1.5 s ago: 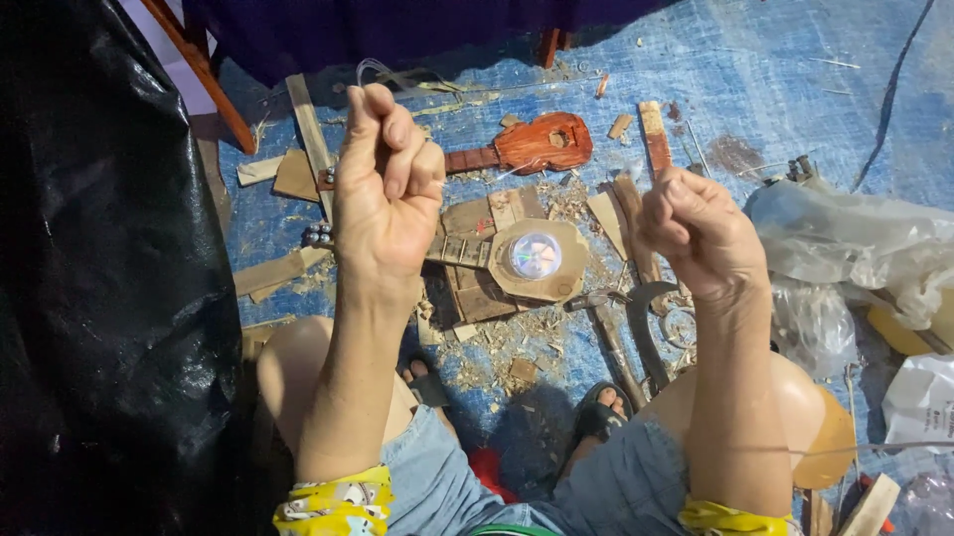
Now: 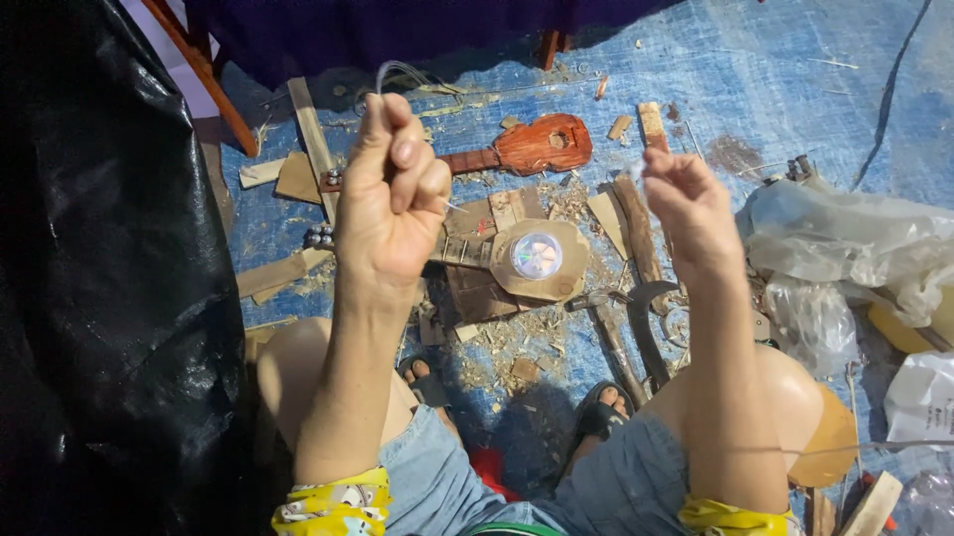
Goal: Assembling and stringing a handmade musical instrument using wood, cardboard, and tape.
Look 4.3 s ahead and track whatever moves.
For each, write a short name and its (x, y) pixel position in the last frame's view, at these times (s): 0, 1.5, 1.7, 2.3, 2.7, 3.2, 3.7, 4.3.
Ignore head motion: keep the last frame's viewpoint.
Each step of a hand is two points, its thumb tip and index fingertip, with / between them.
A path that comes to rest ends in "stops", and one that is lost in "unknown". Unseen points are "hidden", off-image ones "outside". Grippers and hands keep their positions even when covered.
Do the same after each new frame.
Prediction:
clear nylon string: (405, 80) (574, 215) (578, 227) (581, 239) (582, 227) (575, 213) (589, 226) (587, 192)
left hand: (366, 109)/(397, 106) (485, 153)/(450, 176) (591, 237)/(569, 160) (574, 231)/(578, 245) (556, 210)/(559, 219) (568, 208)/(573, 219) (585, 229)/(594, 224) (570, 200)/(577, 201)
right hand: (646, 188)/(656, 171) (602, 220)/(599, 251) (584, 238)/(583, 259) (578, 238)/(576, 277) (618, 232)/(605, 248) (554, 262)/(581, 157) (589, 235)/(586, 239) (648, 185)/(641, 177)

